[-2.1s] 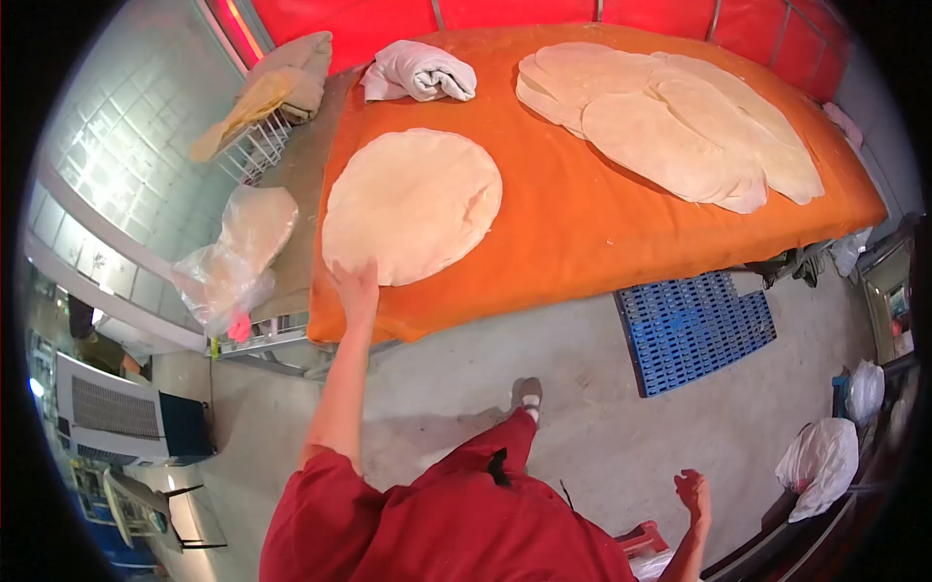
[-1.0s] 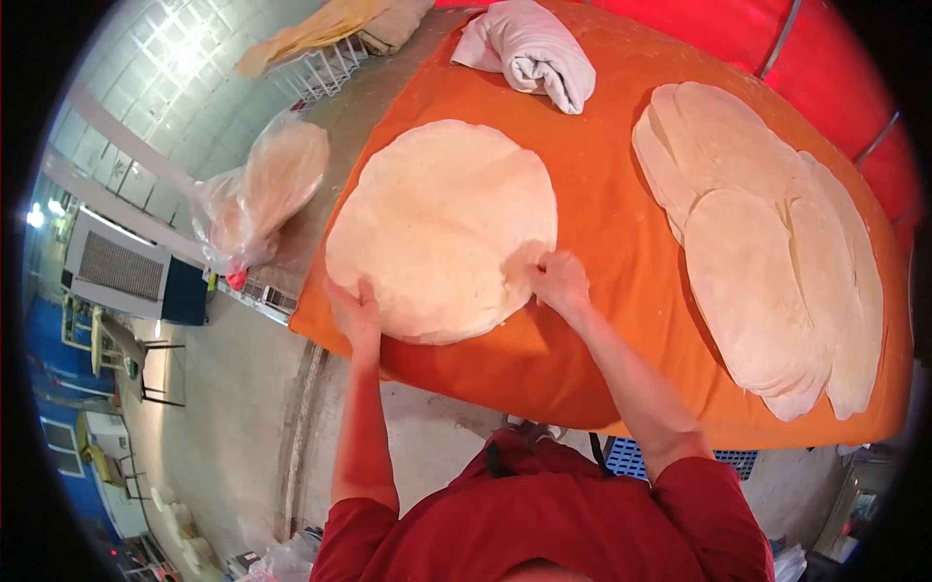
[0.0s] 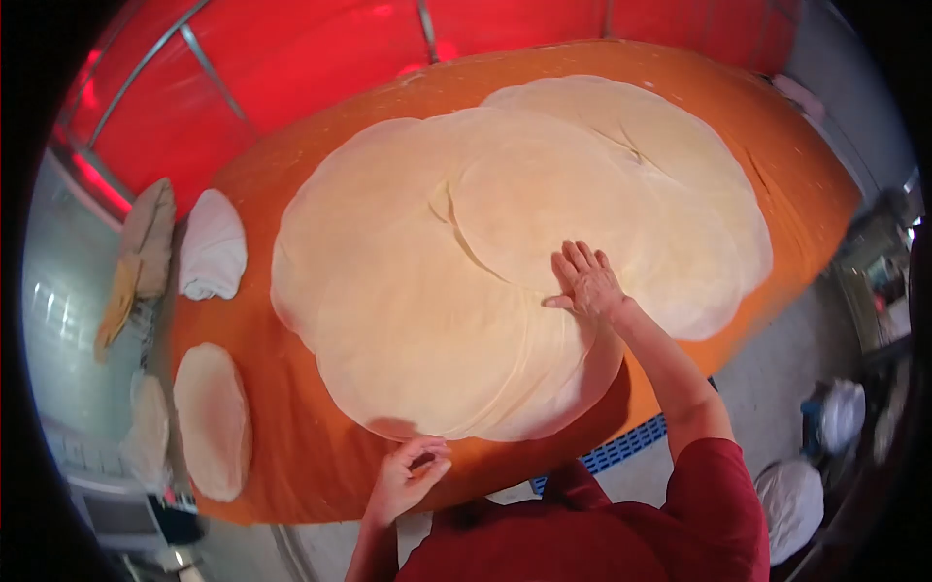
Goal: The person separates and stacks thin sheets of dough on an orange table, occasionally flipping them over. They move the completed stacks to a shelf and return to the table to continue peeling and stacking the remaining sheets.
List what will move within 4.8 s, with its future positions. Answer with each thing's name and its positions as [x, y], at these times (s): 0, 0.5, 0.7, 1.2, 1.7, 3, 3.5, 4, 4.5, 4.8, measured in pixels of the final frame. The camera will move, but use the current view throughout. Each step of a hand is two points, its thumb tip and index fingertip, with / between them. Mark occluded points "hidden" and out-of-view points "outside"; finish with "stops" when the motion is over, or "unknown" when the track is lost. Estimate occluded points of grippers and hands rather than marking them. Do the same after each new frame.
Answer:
thin round dough sheet: [550, 218] [527, 195] [531, 70] hidden hidden hidden hidden hidden hidden hidden
left hand: [443, 461]/[440, 441] [455, 413]/[448, 400] [465, 359]/[462, 346] [516, 263]/[520, 258] [522, 249]/[528, 246] unknown
right hand: [551, 300]/[564, 253] [572, 230]/[563, 226] [580, 57]/[574, 63] [590, 167]/[577, 161] [639, 265]/[640, 259] unknown

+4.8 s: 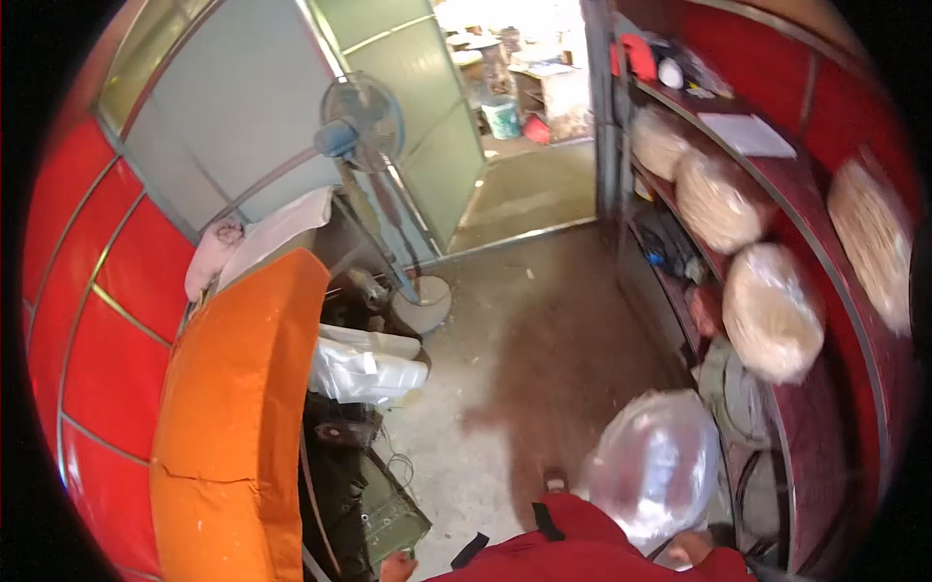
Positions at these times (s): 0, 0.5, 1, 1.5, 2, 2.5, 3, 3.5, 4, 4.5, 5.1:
left hand: [408, 554]/[399, 554] outside outside outside unknown
right hand: [666, 541]/[672, 539] [517, 313]/[519, 316] outside outside unknown

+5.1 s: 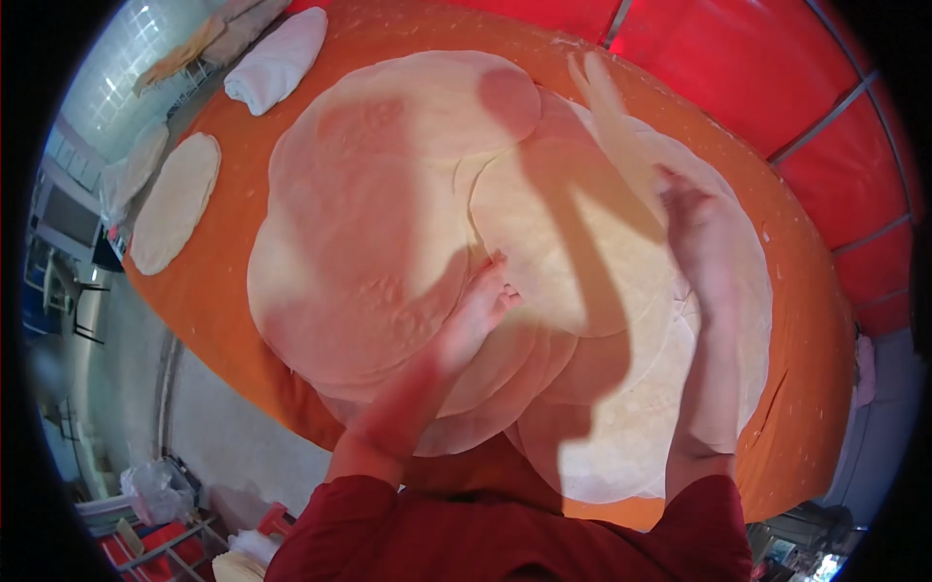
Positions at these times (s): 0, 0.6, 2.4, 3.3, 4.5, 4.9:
stack of round dough sheets: [360, 269] [369, 269] [345, 268] [358, 257] [376, 283] [388, 268]
left hand: [504, 255]/[511, 250] [500, 273]/[508, 259] [332, 360]/[322, 369] [307, 365]/[296, 344] [287, 357]/[295, 349] [297, 362]/[309, 354]
right hand: [658, 196]/[654, 181] [753, 170]/[742, 162] [804, 243]/[787, 238] [363, 324]/[346, 315] [362, 272]/[362, 271] [370, 337]/[352, 319]

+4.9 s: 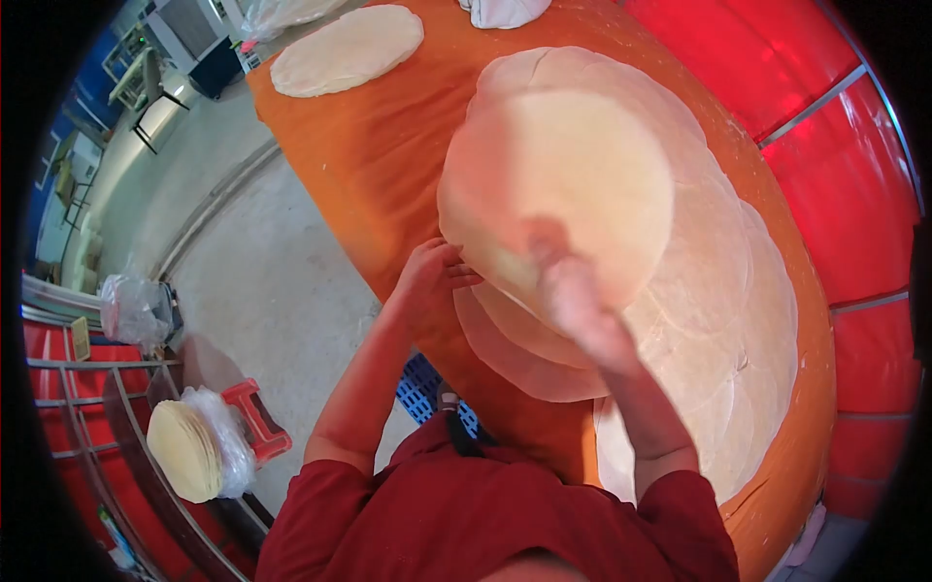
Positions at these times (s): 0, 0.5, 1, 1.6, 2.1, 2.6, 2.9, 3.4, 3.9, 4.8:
stack of round dough sheets: [550, 218] [570, 268] [562, 303] [590, 306] [575, 396] [559, 349] [569, 338] [652, 414] [739, 560] [744, 547]
left hand: [458, 247]/[469, 247] [464, 284]/[473, 282] [481, 302]/[487, 281] [457, 282]/[511, 305] [459, 286]/[519, 288] [462, 307]/[451, 286] [453, 311]/[448, 293] [500, 301]/[485, 258] [716, 520]/[722, 508] [617, 455]/[612, 440]
right hand: [545, 261]/[538, 239] [668, 211]/[654, 190] [606, 277]/[602, 276] [538, 355]/[553, 331] [517, 462]/[516, 451] [632, 366]/[638, 350] [632, 363]/[635, 351] [684, 437]/[707, 410] outside [655, 486]/[679, 448]

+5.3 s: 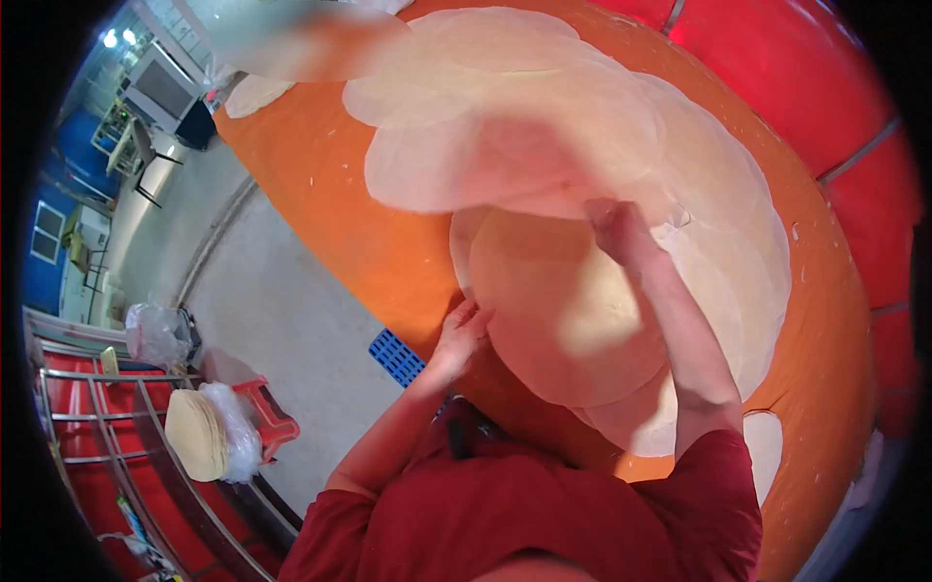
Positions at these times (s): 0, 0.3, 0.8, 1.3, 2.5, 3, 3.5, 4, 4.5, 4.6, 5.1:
stack of round dough sheets: [561, 298] [562, 281] [539, 267] [540, 267] [445, 168] [507, 156] [513, 184] [450, 166] [453, 147] [445, 145] [410, 209]
left hand: [494, 311]/[497, 297] [494, 304]/[516, 302] [508, 310]/[522, 306] [575, 355]/[572, 346] [499, 154]/[502, 160] [472, 189]/[479, 195] [420, 203]/[441, 203] [387, 192]/[379, 189] [365, 156]/[389, 150] [364, 151]/[398, 144] [344, 214]/[375, 212]
right hand: [601, 237]/[600, 232] [601, 361]/[597, 351] [655, 322]/[646, 316] [658, 395]/[662, 362] [834, 324]/[836, 311] [788, 107]/[775, 75] [514, 240]/[507, 205] [629, 118]/[615, 107] [435, 209]/[436, 187] [416, 204]/[415, 171] [382, 271]/[377, 244]

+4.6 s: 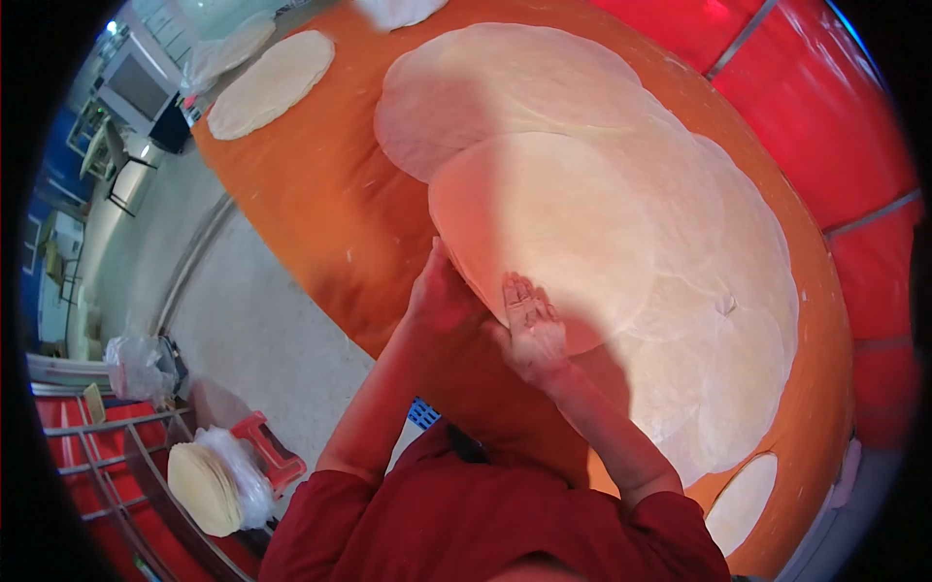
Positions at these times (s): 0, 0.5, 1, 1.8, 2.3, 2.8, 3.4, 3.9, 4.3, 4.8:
stack of round dough sheets: [542, 242] [509, 324] [608, 336] [789, 469] [728, 511] [732, 511] stops
thin round dough sheet: hidden hidden hidden hidden [615, 354] [615, 354] [615, 354] [599, 354] [594, 366] [571, 396]
thin round dough sheet: hidden hidden hidden hidden [730, 387] [730, 387] [730, 387] [730, 387] [733, 382] [707, 378]
left hand: [440, 241]/[483, 234] [411, 317]/[447, 311] [540, 297]/[527, 299] [748, 416]/[751, 408] [718, 496]/[722, 484] [727, 485]/[738, 473] [683, 416]/[690, 404] [582, 376]/[580, 368] [555, 408]/[558, 403] [526, 421]/[533, 413]
right hand: [511, 317]/[514, 280] [518, 435]/[512, 409] [687, 371]/[689, 363] [787, 526]/[796, 522] [726, 551]/[734, 545] [727, 544]/[731, 547] [707, 451]/[726, 430] [696, 432]/[713, 408] [708, 413]/[719, 398] [678, 432]/[678, 423]

